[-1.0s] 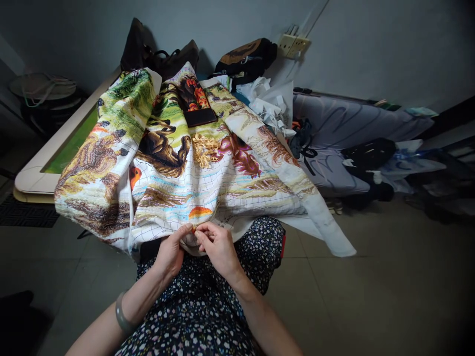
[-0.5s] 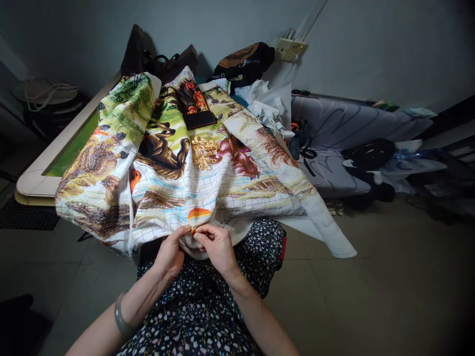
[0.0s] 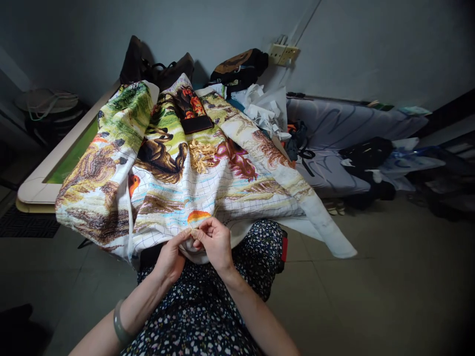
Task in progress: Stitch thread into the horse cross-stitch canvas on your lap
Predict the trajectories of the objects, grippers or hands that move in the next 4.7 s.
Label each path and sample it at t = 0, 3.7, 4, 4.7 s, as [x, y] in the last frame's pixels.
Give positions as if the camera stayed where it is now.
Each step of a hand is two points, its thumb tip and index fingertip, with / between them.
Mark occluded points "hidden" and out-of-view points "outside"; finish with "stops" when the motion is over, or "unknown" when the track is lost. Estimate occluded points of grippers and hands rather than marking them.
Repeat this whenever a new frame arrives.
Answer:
black smartphone: [197, 124] [209, 124] [211, 127] [211, 129]
needle with yellow thread: [194, 229] hidden hidden [213, 229]
right hand: [192, 229]/[196, 230] [212, 131]/[221, 118] [216, 142]/[222, 131] [217, 231]/[211, 228]

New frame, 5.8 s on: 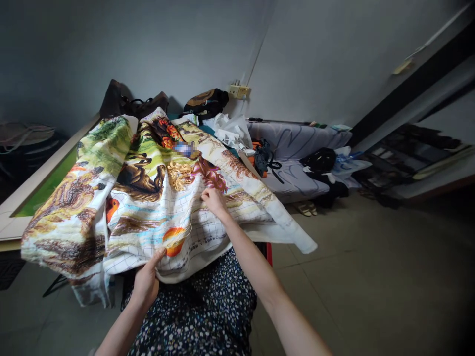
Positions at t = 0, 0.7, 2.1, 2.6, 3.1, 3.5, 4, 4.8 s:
needle with yellow thread: [202, 197] hidden [172, 249] [170, 252] [169, 252] [171, 249] [195, 229] [170, 250]

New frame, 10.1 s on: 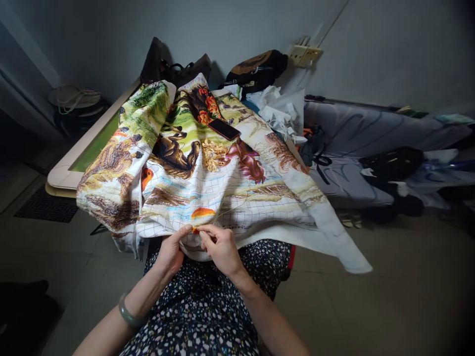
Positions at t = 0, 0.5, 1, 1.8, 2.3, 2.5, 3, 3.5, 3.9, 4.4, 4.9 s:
needle with yellow thread: [195, 229] [196, 228] [194, 230] [196, 227] [239, 210] [230, 215] [211, 226] [195, 228] stops
right hand: [202, 231]/[194, 230] [201, 230]/[192, 230] [195, 234]/[194, 237] [195, 228]/[196, 231] [250, 206]/[242, 209] unknown

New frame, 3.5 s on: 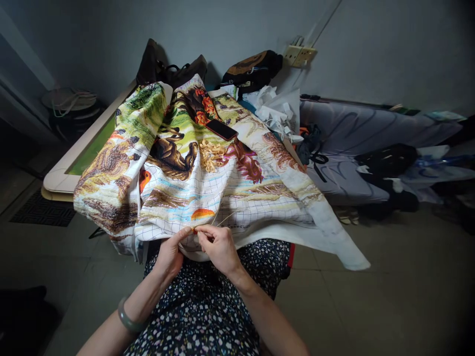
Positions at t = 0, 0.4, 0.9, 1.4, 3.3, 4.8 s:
needle with yellow thread: [194, 229] [194, 228] [193, 231] [192, 230] [345, 210] [194, 229]
right hand: [200, 231]/[190, 231] [196, 232]/[191, 234] [194, 234]/[193, 238] [195, 233]/[193, 236] [350, 209]/[360, 229] [195, 233]/[194, 236]

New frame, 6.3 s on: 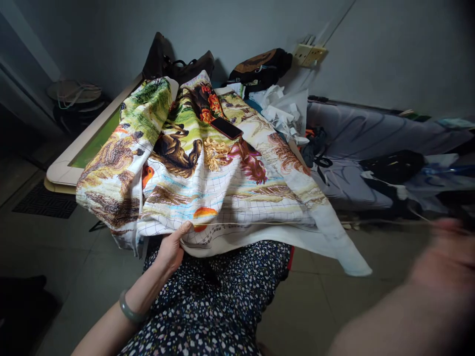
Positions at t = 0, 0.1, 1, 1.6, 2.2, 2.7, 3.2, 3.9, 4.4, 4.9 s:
needle with yellow thread: hidden hidden [196, 229] [194, 228] [193, 228] [221, 211] [208, 219] [194, 228] stops
left hand: [191, 223]/[185, 210] [191, 223]/[185, 209] [192, 223]/[190, 213] [192, 223]/[190, 217] [192, 222]/[190, 219] [191, 223]/[186, 211] [189, 224]/[185, 211] [190, 224]/[188, 214] stops

